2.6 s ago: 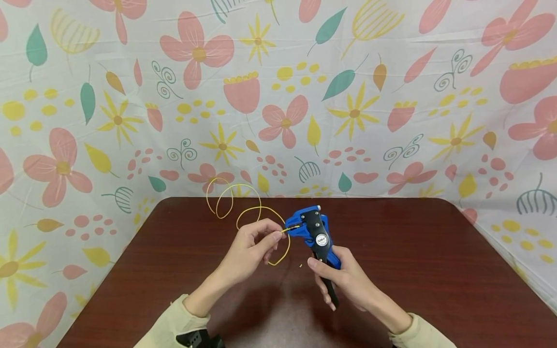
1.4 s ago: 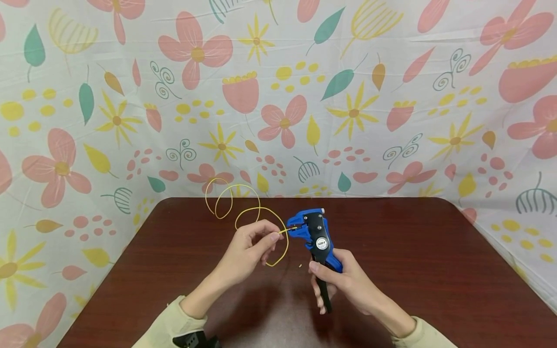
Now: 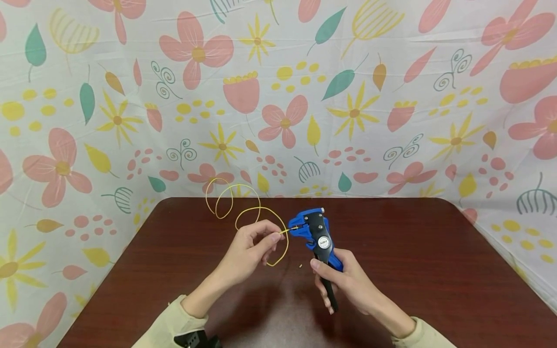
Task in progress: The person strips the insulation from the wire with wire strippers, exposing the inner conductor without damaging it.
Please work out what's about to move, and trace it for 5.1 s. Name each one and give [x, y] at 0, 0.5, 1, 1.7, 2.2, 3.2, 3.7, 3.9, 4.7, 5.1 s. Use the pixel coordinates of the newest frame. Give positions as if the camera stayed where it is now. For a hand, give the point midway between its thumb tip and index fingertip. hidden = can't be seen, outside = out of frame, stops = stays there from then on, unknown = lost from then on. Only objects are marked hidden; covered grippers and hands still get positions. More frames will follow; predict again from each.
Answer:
blue and black wire stripper: [324, 246] [324, 245] [324, 245] [332, 241] [333, 245] [330, 256] [328, 258] [329, 256] [332, 254] [334, 249]
right hand: [324, 267] [324, 267] [324, 268] [331, 263] [334, 264] [336, 277] [336, 278] [336, 277] [337, 272] [339, 267]

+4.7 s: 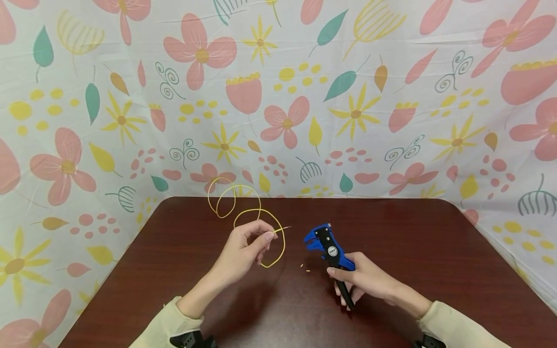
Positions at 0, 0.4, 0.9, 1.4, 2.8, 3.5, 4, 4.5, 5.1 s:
blue and black wire stripper: [332, 253] [335, 249] [337, 243] [335, 247] [331, 249] [329, 248] [326, 248] [320, 247] [316, 246]
right hand: [338, 272] [340, 266] [340, 257] [339, 255] [333, 256] [330, 255] [325, 258] [320, 259] [315, 259]

